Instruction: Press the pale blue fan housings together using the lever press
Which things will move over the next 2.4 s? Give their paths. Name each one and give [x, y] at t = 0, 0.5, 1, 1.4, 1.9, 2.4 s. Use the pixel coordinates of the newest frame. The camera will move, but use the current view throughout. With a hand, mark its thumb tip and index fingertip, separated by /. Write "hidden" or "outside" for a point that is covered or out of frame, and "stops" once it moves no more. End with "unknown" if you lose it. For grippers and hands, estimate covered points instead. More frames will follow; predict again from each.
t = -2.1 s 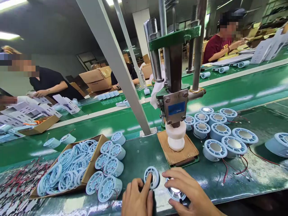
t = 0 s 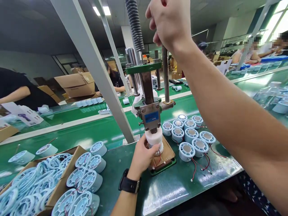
press lever with red knob: [165, 57] [169, 54] [218, 92] [162, 63] stops
pale blue fan housing: hidden hidden [37, 157] [37, 157] [37, 157] [80, 133]
left hand: [159, 143]/[155, 133] [160, 148]/[154, 135] [160, 151]/[153, 136] [159, 166]/[153, 145] [63, 139]/[59, 137] [89, 134]/[88, 133]
right hand: outside/[160, 17] outside/[159, 2] unknown

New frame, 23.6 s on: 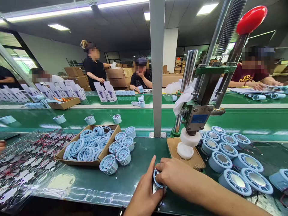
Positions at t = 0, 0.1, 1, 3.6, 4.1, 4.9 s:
press lever with red knob: [236, 54] [236, 54] [236, 54] [236, 54] [236, 54] [224, 62]
pale blue fan housing with wires: [159, 178] [159, 178] [161, 178] [171, 182] [169, 181] [184, 147]
right hand: [163, 184]/[163, 184] [163, 184]/[163, 184] [161, 178]/[160, 178] [173, 194]/[173, 170] [173, 189]/[175, 163] outside/[224, 13]

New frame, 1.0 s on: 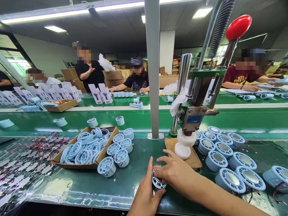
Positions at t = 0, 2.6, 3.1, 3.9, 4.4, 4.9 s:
press lever with red knob: [227, 58] [227, 58] [227, 58] [216, 65] stops
pale blue fan housing with wires: [159, 179] [169, 183] [166, 181] [182, 148] stops
pale blue fan housing: [120, 121] [120, 121] [120, 121] [120, 121] [120, 121] [148, 140]
right hand: [159, 179]/[158, 179] [171, 194]/[170, 170] [171, 189]/[172, 164] [232, 9]/[214, 21] unknown

